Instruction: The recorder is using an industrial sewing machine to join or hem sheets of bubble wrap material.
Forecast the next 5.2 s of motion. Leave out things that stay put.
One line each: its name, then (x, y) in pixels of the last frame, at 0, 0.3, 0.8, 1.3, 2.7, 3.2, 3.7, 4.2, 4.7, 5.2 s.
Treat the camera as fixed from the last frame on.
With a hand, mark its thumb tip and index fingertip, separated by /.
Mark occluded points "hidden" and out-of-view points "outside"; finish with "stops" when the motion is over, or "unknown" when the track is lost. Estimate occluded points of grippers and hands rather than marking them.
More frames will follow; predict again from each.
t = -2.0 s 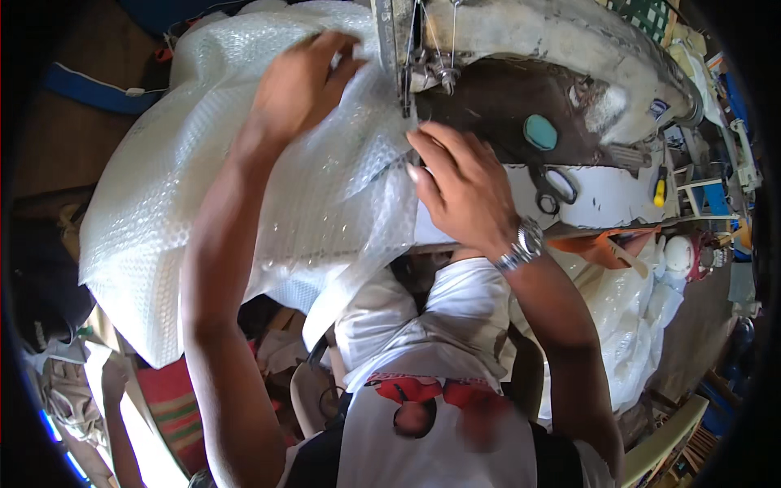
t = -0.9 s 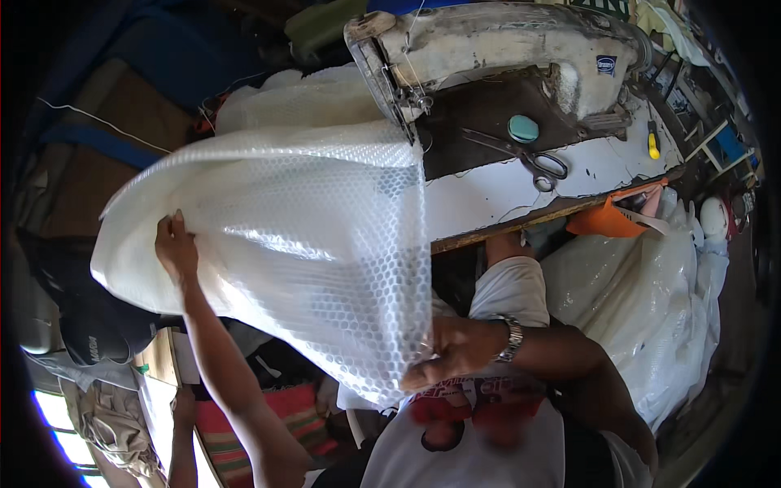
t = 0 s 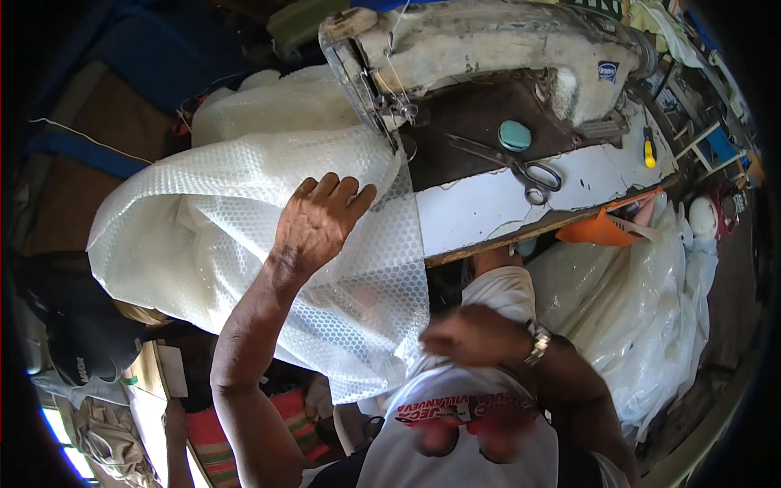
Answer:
large bubble wrap sheet: (256, 220) (254, 219) (264, 218) (263, 220) (266, 212) (264, 218) (271, 219) (275, 208) (276, 203) (276, 220)
left hand: (347, 208)/(361, 189) (357, 215)/(372, 195) (367, 218)/(382, 204) (370, 217)/(384, 204) (367, 189)/(380, 177) (379, 204)/(390, 189) (389, 213)/(401, 190) (391, 215)/(402, 193) (391, 210)/(402, 191) (382, 197)/(399, 170)
right hand: (430, 347)/(433, 340) (432, 182)/(399, 164) (434, 198)/(413, 186) (435, 194)/(413, 182) (417, 202)/(405, 180) (368, 294)/(361, 239) (433, 182)/(414, 168) (433, 193)/(416, 178) (431, 195)/(421, 183) (424, 185)/(427, 180)

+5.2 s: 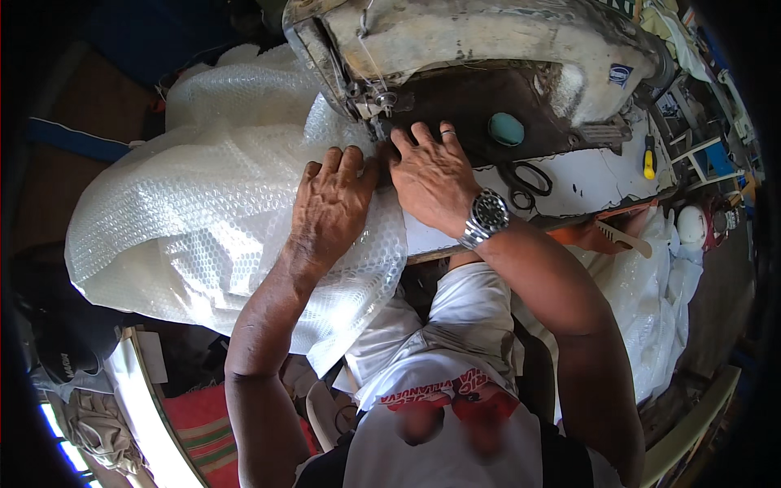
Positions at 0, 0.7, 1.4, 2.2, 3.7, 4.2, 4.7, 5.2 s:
large bubble wrap sheet: (244, 210) (229, 216) (231, 212) (248, 203) (244, 240) (246, 259) (250, 236) (252, 236)
left hand: (357, 187)/(376, 158) (354, 190)/(359, 172) (365, 205)/(378, 178) (367, 206)/(374, 184) (201, 307)/(215, 324) (87, 234)/(94, 237) (135, 266)/(127, 263) (146, 154)/(160, 115)
right hand: (403, 175)/(407, 169) (386, 236)/(373, 210) (416, 180)/(390, 161) (409, 192)/(391, 175) (357, 348)/(346, 325) (393, 430)/(374, 418) (378, 322)/(379, 301) (380, 333)/(399, 315)

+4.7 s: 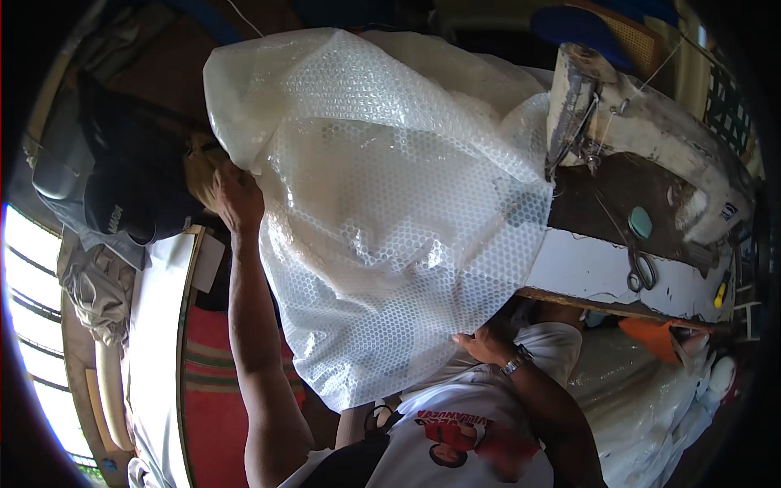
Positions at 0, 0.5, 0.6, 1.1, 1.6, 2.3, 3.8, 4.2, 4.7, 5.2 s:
large bubble wrap sheet: (384, 207) (401, 208) (397, 204) (395, 216) (376, 190) (410, 199) (412, 183) (403, 188) (403, 187) (395, 189)
left hand: (247, 174)/(241, 167) (336, 79)/(369, 53) (301, 66)/(337, 44) (339, 93)/(367, 58) (395, 345)/(399, 336) (444, 369)/(440, 357) (529, 233)/(542, 206) (532, 223)/(540, 199) (532, 216)/(538, 186) (522, 164)/(523, 138)
right hand: (452, 340)/(460, 322) (450, 351)/(471, 342) (449, 348)/(467, 341) (441, 348)/(456, 337) (436, 353)/(451, 346) (458, 381)/(472, 376) (507, 293)/(508, 274) (523, 281)/(525, 269) (532, 275)/(532, 260) (540, 259)/(540, 248)

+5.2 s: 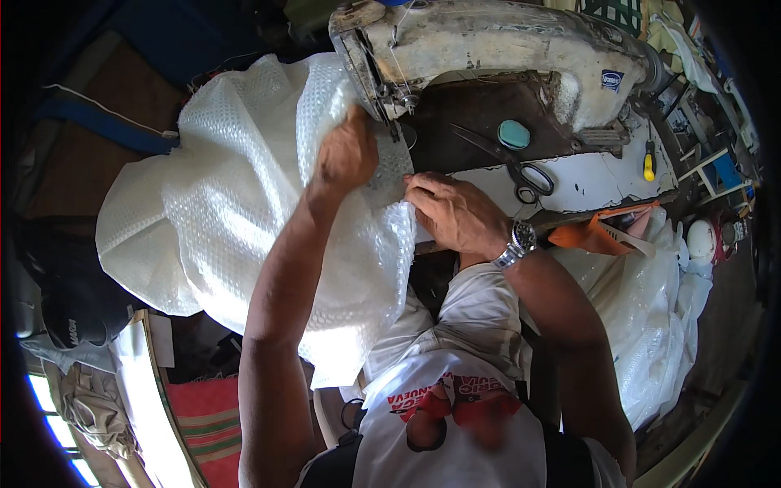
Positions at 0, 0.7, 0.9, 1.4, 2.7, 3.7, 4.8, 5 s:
large bubble wrap sheet: (262, 210) (270, 198) (268, 195) (268, 200) (270, 186) stops
left hand: (373, 135)/(367, 111) (375, 129)/(377, 117) (371, 127)/(374, 113) (370, 117)/(376, 95) (397, 180)/(401, 167) (399, 178)/(402, 158) (401, 181)/(398, 168) (392, 185)/(393, 173)
right hand: (418, 214)/(413, 204) (410, 231)/(405, 211) (408, 229)/(404, 208) (411, 214)/(405, 196) (416, 230)/(414, 214) (413, 218)/(411, 203) (407, 170)/(409, 144) (407, 186)/(406, 157)

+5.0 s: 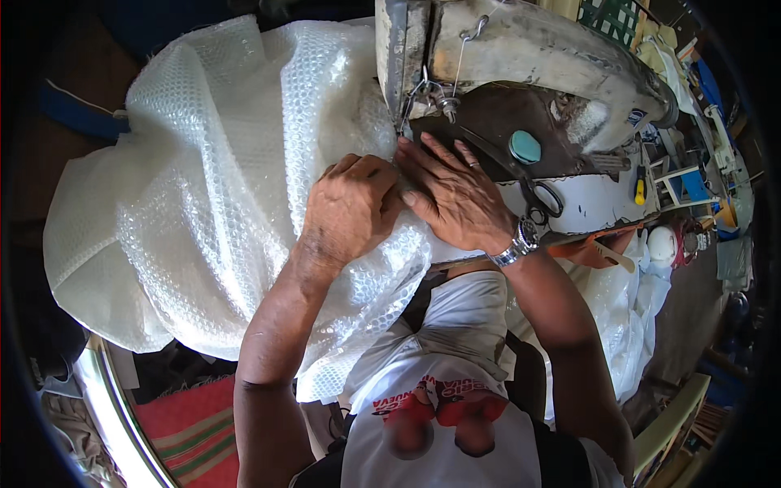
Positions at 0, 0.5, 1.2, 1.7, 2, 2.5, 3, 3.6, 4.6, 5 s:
large bubble wrap sheet: (238, 195) (248, 200) (243, 202) (228, 207) (238, 198) (239, 199) (245, 182) (246, 218) (230, 221) (229, 220)
left hand: (390, 195)/(392, 181) (388, 191)/(386, 179) (385, 185)/(386, 177) (386, 107)/(388, 88) (374, 117)/(377, 98) (362, 104)/(366, 83) (353, 87)/(353, 71) (201, 52)/(191, 41) (245, 419)/(247, 417) (90, 198)/(74, 190)
right hand: (408, 197)/(404, 160) (408, 205)/(405, 175) (433, 248)/(414, 212) (423, 245)/(411, 222) (424, 248)/(409, 218) (426, 227)/(407, 194) (418, 209)/(406, 170) (426, 196)/(416, 168) (375, 352)/(377, 344) (347, 341)/(338, 327)

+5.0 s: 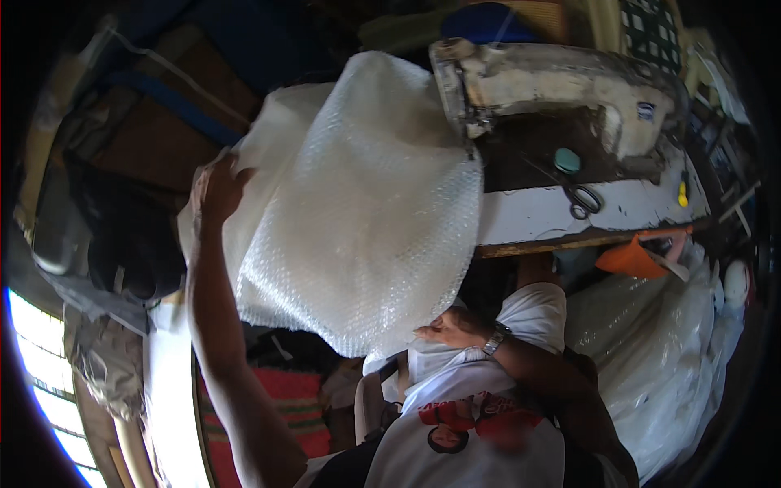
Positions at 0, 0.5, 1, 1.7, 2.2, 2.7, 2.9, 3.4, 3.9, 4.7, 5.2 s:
large bubble wrap sheet: (342, 207) (340, 208) (345, 224) (336, 216) (379, 237) (364, 218) (353, 227) (367, 216) (367, 216) (366, 205) (361, 200)
left hand: (230, 170)/(215, 162) (344, 323)/(342, 284) (302, 180)/(293, 162) (285, 282)/(283, 275) (269, 137)/(255, 121) (312, 240)/(283, 211) (355, 326)/(301, 260) (389, 267)/(406, 230) (454, 275)/(444, 264) (468, 287)/(457, 281) (470, 282)/(460, 281)
right hand: (419, 331)/(415, 320) (407, 342)/(404, 327) (422, 359)/(424, 349) (392, 340)/(397, 331) (473, 397)/(469, 394) (469, 296)/(462, 279) (442, 325)/(435, 317) (440, 328)/(445, 321) (439, 328)/(451, 330) (526, 192)/(525, 178) (553, 174)/(562, 161)

